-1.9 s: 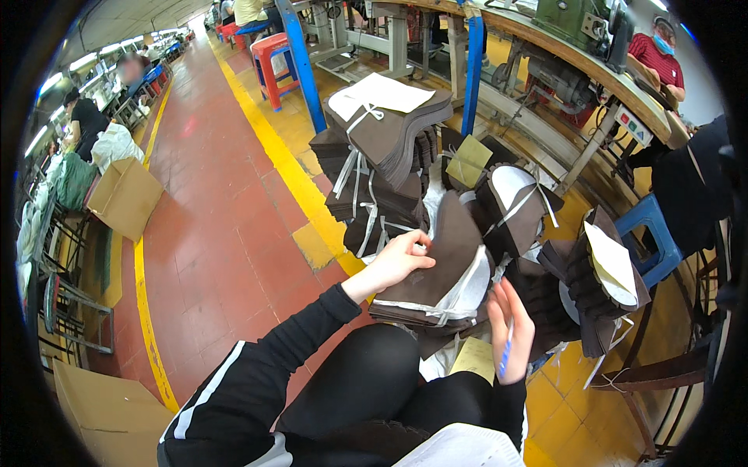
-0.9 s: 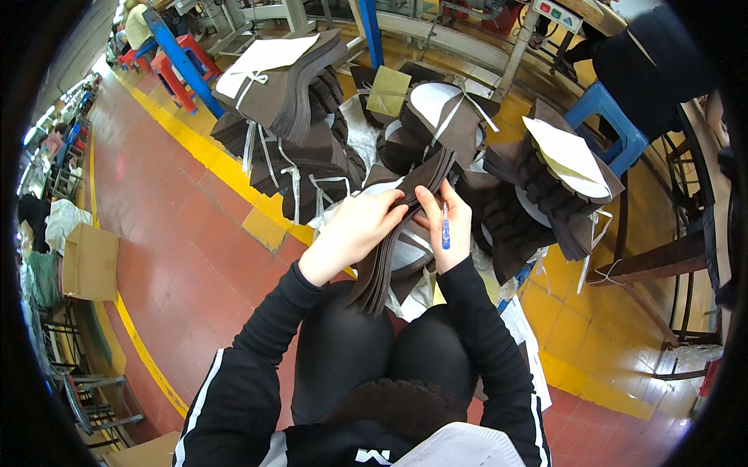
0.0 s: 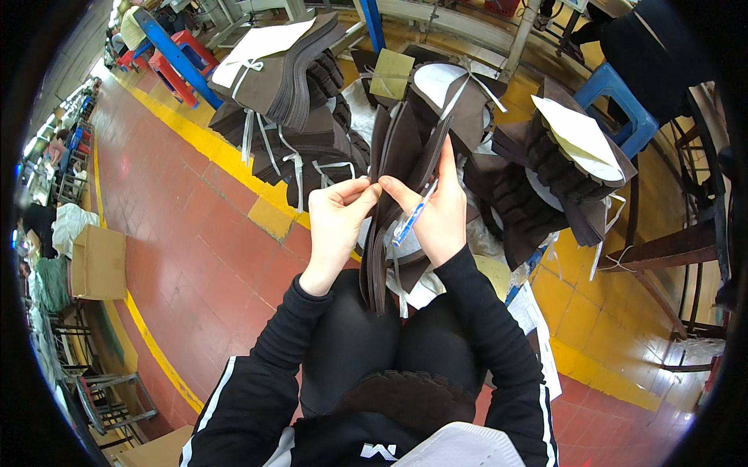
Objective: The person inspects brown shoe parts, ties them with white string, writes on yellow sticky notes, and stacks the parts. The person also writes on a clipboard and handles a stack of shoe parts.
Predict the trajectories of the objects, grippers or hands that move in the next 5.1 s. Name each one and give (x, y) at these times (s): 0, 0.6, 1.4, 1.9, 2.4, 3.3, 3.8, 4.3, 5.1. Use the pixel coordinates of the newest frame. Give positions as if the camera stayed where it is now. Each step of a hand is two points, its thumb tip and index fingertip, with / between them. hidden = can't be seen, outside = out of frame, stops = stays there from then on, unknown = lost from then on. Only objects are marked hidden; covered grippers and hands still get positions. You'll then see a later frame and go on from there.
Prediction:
tied bundle of brown shoe parts: (400, 175) (405, 207) (424, 214) (425, 208) (425, 207) (427, 197) (424, 197) (430, 205) (427, 208)
blue ballpoint pen: (414, 215) (430, 258) (391, 304) (399, 290) (396, 290) (382, 269) (405, 279) (404, 280) (397, 295)
left hand: (377, 189)/(377, 182) (372, 219)/(380, 222) (381, 242)/(386, 237) (382, 238)/(390, 221) (384, 239)/(391, 221) (352, 221)/(354, 203) (380, 230)/(380, 221) (389, 232)/(393, 224) (379, 238)/(381, 230)
right hand: (386, 183)/(447, 135) (415, 202)/(457, 144) (371, 302)/(366, 226) (374, 282)/(376, 215) (373, 277)/(378, 207) (359, 251)/(393, 186) (380, 263)/(409, 192) (378, 267)/(409, 194) (367, 290)/(365, 217)

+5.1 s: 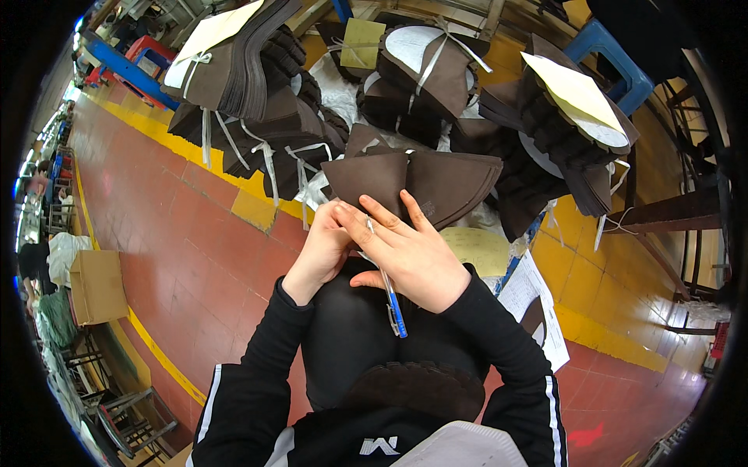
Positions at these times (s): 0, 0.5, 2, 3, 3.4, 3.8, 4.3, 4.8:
tied bundle of brown shoe parts: (411, 187) (411, 186) (411, 192) (405, 204) (422, 193) (409, 182) (396, 186) (380, 159)
blue ballpoint pen: (387, 290) (395, 275) (372, 297) (481, 219) (464, 294) (396, 301) (425, 283) (504, 281)
left hand: (362, 225)/(364, 216) (370, 219)/(372, 208) (357, 213)/(357, 216) (370, 225)/(374, 212) (368, 252)/(388, 198) (365, 214)/(363, 193) (338, 218)/(339, 189) (347, 218)/(344, 189)
right hand: (355, 286)/(341, 208) (367, 263)/(376, 181) (347, 299)/(333, 213) (456, 175)/(518, 142) (433, 219)/(434, 193) (392, 275)/(363, 245) (405, 255)/(389, 223) (502, 266)/(528, 251)

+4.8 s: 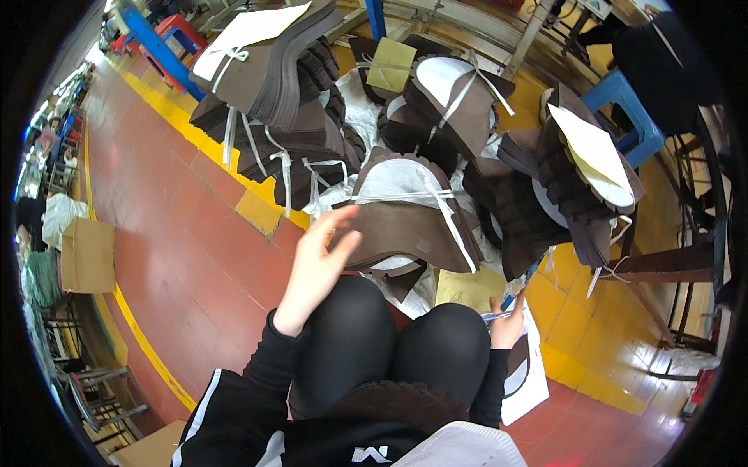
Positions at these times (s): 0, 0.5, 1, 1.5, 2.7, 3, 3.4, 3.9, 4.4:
blue ballpoint pen: (496, 315) (526, 322) (522, 278) (443, 210) (431, 217) (431, 216) (432, 218) (432, 216) (451, 257)
yellow paper note: (470, 288) (488, 295) (400, 223) (375, 227) (378, 230) (378, 230) (378, 229) (379, 230) (388, 233)
left hand: (355, 240)/(356, 211) (439, 310)/(452, 291) (368, 225)/(365, 192) (365, 234)/(368, 221) (371, 240)/(373, 222) (370, 241)/(372, 221) (368, 240)/(371, 219) (369, 240)/(372, 220) (355, 239)/(365, 208)
right hand: (495, 301)/(522, 289) (529, 301)/(530, 298) (515, 223)/(502, 195) (393, 213)/(413, 220) (391, 214)/(407, 220) (392, 212)/(408, 219) (391, 211)/(408, 217) (388, 218)/(403, 222) (427, 222)/(437, 185)

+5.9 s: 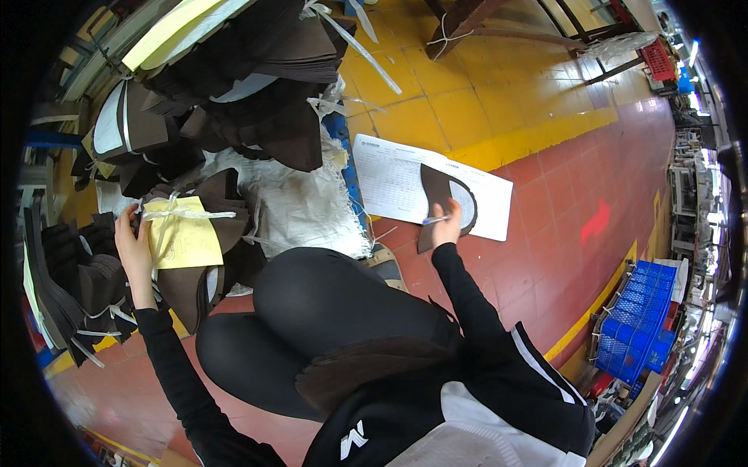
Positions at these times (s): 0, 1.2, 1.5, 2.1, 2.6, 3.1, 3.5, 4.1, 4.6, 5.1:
blue ballpoint pen: (436, 219) (473, 268) (417, 240) (514, 216) (496, 242) (455, 293) (374, 374) (369, 324) (338, 318) (389, 311)
clipboard with white forms: (430, 187) (430, 187) (436, 185) (454, 182) (486, 99) (165, 413) (152, 429) (161, 418) (206, 404) (205, 390)
loose brown shoe part with white patch: (448, 205) (445, 269) (449, 263) (449, 263) hidden hidden hidden hidden hidden hidden
left hand: (149, 218)/(139, 202) (123, 246)/(114, 231) (128, 250)/(119, 229) (178, 280)/(165, 254) (269, 251)/(268, 207) (158, 246)/(184, 222) (156, 235)/(180, 299) (237, 326)/(249, 277) (293, 315)/(309, 273) (288, 308)/(308, 268)
right hand: (441, 208)/(454, 204) (469, 264)/(486, 255) (420, 234)/(433, 204) (487, 199)/(490, 190) (408, 154)/(403, 127) (307, 318)/(273, 313) (337, 370)/(295, 347) (333, 328)/(305, 300) (312, 309)/(331, 297) (322, 310)/(357, 309)

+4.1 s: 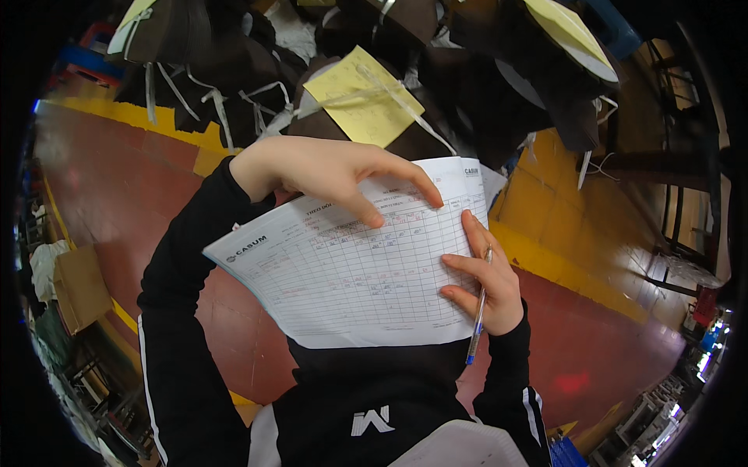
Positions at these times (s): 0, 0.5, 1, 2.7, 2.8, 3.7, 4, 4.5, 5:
blue ballpoint pen: (479, 309) (496, 289) (510, 310) (497, 320) (497, 320) (498, 316) (498, 314) (500, 314) (530, 328)
clipboard with white forms: (362, 259) (386, 284) (401, 263) (402, 254) (401, 255) (386, 271) (382, 276) (377, 283) (453, 251)
left hand: (392, 228)/(438, 203) (436, 260)/(471, 241) (432, 251)/(470, 237) (429, 256)/(470, 241) (429, 257)/(470, 241) (430, 252)/(469, 239) (430, 251)/(470, 238) (430, 251)/(468, 236) (434, 256)/(473, 244)
right hand: (438, 293)/(447, 256) (494, 269)/(491, 271) (453, 274)/(482, 293) (450, 271)/(470, 303) (450, 271)/(471, 303) (453, 265)/(471, 299) (453, 266)/(472, 298) (457, 263)/(475, 290) (482, 236)/(483, 232)

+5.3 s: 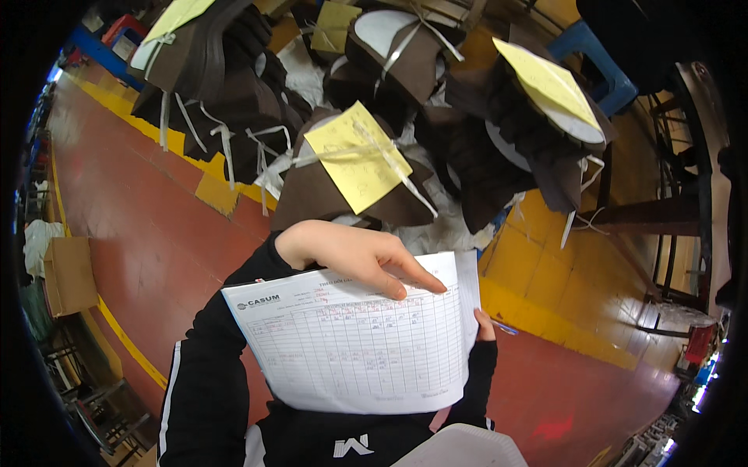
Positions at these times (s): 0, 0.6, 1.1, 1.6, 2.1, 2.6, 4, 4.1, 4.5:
tied bundle of brown shoe parts: (348, 181) (348, 181) (348, 181) (348, 181) (348, 181) (348, 181) (343, 182) (341, 183) (331, 182)
blue ballpoint pen: (518, 384) (530, 387) (512, 373) (498, 324) (448, 382) (441, 381) (476, 317) (488, 326) (468, 309)
yellow paper note: (358, 156) (358, 156) (358, 156) (358, 156) (358, 156) (358, 156) (353, 153) (351, 154) (334, 153)
clipboard with white forms: (356, 339) (518, 305) (516, 296) (523, 293) (520, 301) stops
loose brown shoe part with white patch: hidden (465, 362) (465, 362) (465, 362) (447, 367) (447, 364) (450, 272) (464, 282) (455, 276)
left hand: (404, 302)/(444, 288) outside/(222, 464) (301, 466)/(344, 403) (334, 390)/(331, 341) (356, 401)/(433, 328) (404, 329)/(422, 307) (300, 178)/(297, 174) (296, 177)/(297, 173) (282, 183)/(279, 176)
right hand: (475, 308)/(464, 298) (532, 357)/(530, 352) (518, 364)/(523, 367) (506, 314)/(516, 309) (449, 372)/(464, 388) (436, 376)/(439, 382) (473, 289)/(486, 274) (483, 295)/(497, 280) (464, 297)/(474, 283)

